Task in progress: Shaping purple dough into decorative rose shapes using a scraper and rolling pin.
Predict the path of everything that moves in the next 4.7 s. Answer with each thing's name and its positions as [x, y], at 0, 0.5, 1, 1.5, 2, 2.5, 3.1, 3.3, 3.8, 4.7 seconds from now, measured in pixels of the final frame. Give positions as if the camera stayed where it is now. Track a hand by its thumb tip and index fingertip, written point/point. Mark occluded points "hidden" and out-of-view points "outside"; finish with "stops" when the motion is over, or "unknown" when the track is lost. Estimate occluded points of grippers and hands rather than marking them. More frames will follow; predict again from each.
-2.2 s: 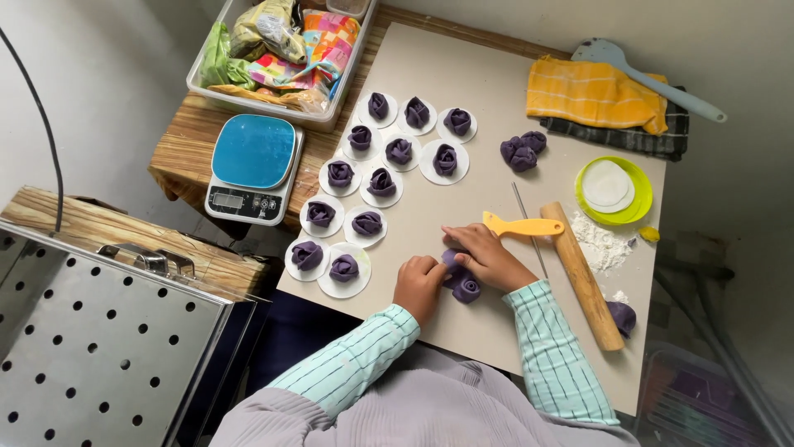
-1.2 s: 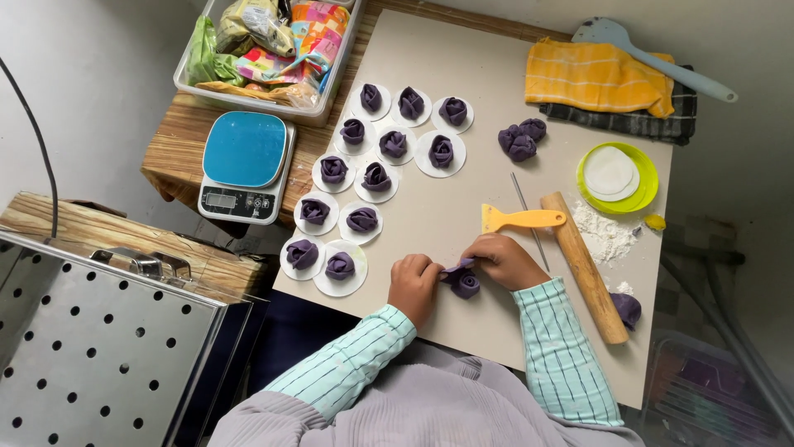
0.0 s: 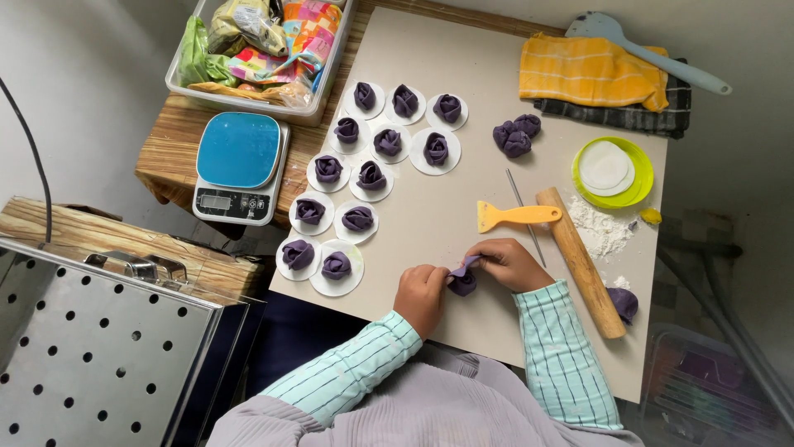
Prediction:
left hand: [449, 279]/[446, 279] [460, 273]/[454, 270] [452, 269]/[447, 260] [453, 277]/[451, 263] [454, 284]/[451, 266] [455, 291]/[446, 291] [466, 302]/[453, 307] [468, 301]/[457, 305] [465, 308]/[470, 305] [461, 292]/[450, 270]
right hand: [470, 258]/[463, 260] [471, 251]/[469, 252] [474, 246]/[479, 241] [470, 276]/[471, 259] [479, 273]/[480, 268] [489, 279]/[481, 274] [478, 293]/[480, 292] [475, 296]/[479, 296] [481, 295]/[480, 296] [487, 292]/[485, 291]

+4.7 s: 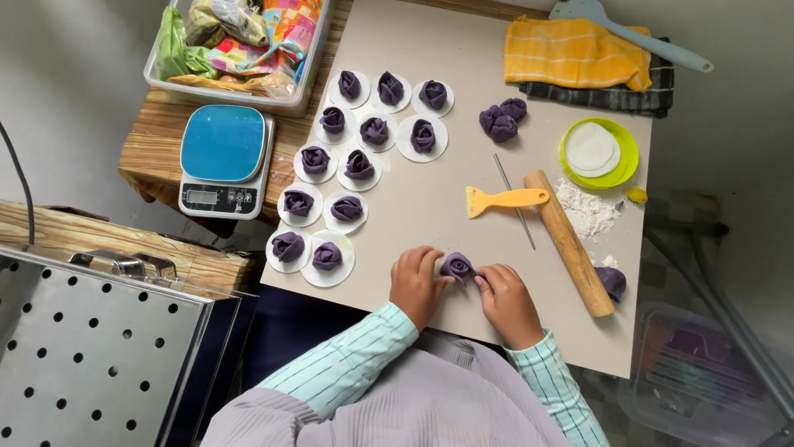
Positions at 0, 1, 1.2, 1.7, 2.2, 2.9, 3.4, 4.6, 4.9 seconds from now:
right hand: [477, 276]/[476, 275] [475, 277]/[475, 277] [469, 281]/[471, 280] [482, 289]/[467, 283] [479, 289]/[469, 258] [471, 296]/[468, 270] [450, 287]/[457, 251] [447, 287]/[455, 259] [448, 286]/[455, 258]

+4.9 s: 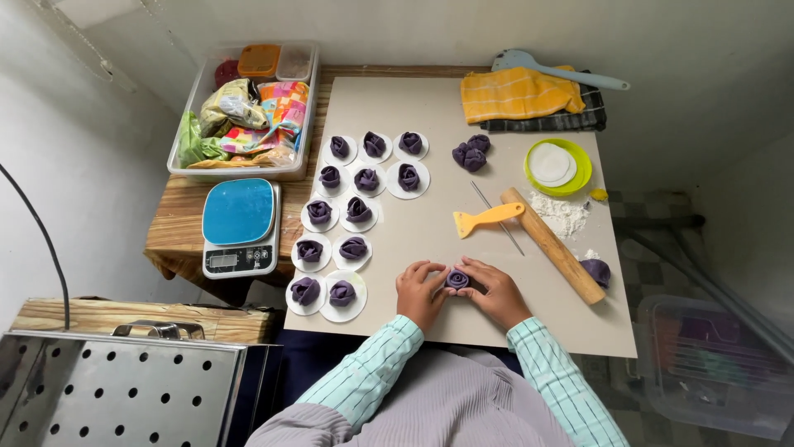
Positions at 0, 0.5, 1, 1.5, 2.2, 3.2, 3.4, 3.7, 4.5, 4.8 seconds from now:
yellow plastic scraper: [484, 217] [484, 217] [484, 217] [482, 216] [483, 242] [455, 236] [441, 250] [435, 254] [415, 251] [397, 257]
left hand: [451, 288]/[450, 271] [453, 289]/[448, 272] [456, 301]/[443, 269] [450, 297]/[442, 266] [429, 299]/[416, 267] [417, 296]/[411, 264] [416, 295]/[410, 265] [412, 293]/[397, 262] [409, 297]/[393, 268] [409, 298]/[405, 277]
right hand: [456, 293]/[457, 267] [461, 291]/[463, 264] [459, 290]/[461, 259] [498, 227]/[490, 208] [486, 240]/[510, 249] [463, 216]/[470, 220] [444, 228]/[450, 233] [439, 237]/[445, 238] [423, 227]/[423, 231] [397, 233]/[401, 241]

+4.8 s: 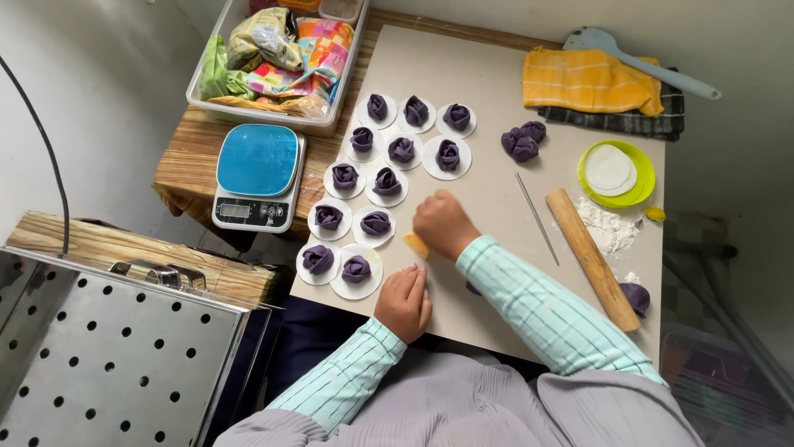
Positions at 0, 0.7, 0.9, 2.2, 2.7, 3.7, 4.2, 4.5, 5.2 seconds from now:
yellow plastic scraper: [418, 243] [448, 222] [418, 248] [442, 267] [468, 241] [504, 225] [494, 249] [495, 242] [520, 268]
left hand: [426, 292]/[425, 268] [426, 295]/[428, 274] [425, 295]/[429, 274] [422, 292]/[422, 267] [423, 293]/[423, 268] [442, 291]/[445, 261] stops
right hand: [424, 218]/[426, 227] [461, 195]/[460, 205] [430, 215]/[431, 226] [448, 239]/[453, 250] [476, 217]/[479, 226] [525, 203]/[529, 216] [511, 227]/[516, 241] [515, 226]/[518, 238] [546, 261]/[545, 275]

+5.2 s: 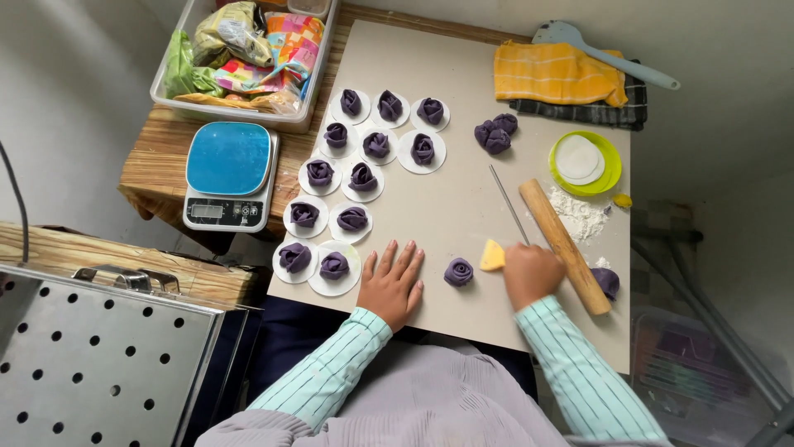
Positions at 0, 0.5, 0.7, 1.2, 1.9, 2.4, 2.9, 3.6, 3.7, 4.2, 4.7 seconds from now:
yellow plastic scraper: [495, 257] [494, 227] [505, 220] [492, 223] [494, 245] [503, 273] [491, 241] [451, 320] [446, 317] [449, 324] [417, 271]
left hand: [420, 284]/[423, 252] [420, 284]/[423, 252] [421, 283]/[424, 251] [420, 283]/[422, 252] [457, 295]/[446, 247] [459, 295]/[448, 244] [451, 307]/[438, 261] [428, 316]/[431, 284] [425, 313]/[430, 283] [424, 297]/[426, 263] [396, 292]/[401, 272]
right hand: [520, 250]/[519, 263] [520, 224]/[520, 236] [529, 217]/[527, 228] [516, 216]/[517, 232] [520, 238]/[517, 254] [531, 268]/[529, 287] [518, 236]/[515, 257] [469, 307]/[478, 335] [450, 307]/[475, 331] [451, 350]/[459, 311] [428, 291]/[423, 269]

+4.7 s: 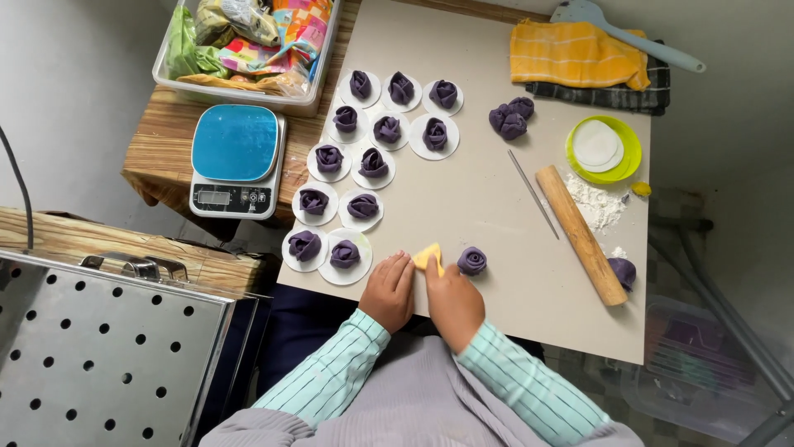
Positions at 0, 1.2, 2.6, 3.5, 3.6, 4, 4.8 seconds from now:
yellow plastic scraper: [428, 260] [435, 258] [563, 246] stops
left hand: [408, 281]/[413, 261] [412, 285]/[415, 265] [479, 269]/[469, 237] [468, 273]/[470, 246] [467, 270]/[469, 246] [472, 274]/[470, 244] [473, 274]/[469, 242]
right hand: [441, 281]/[435, 258] [451, 285]/[441, 255] [482, 269]/[486, 241] [484, 266]/[486, 247] [483, 264]/[487, 246] [499, 256]/[499, 242] [519, 184]/[516, 184]

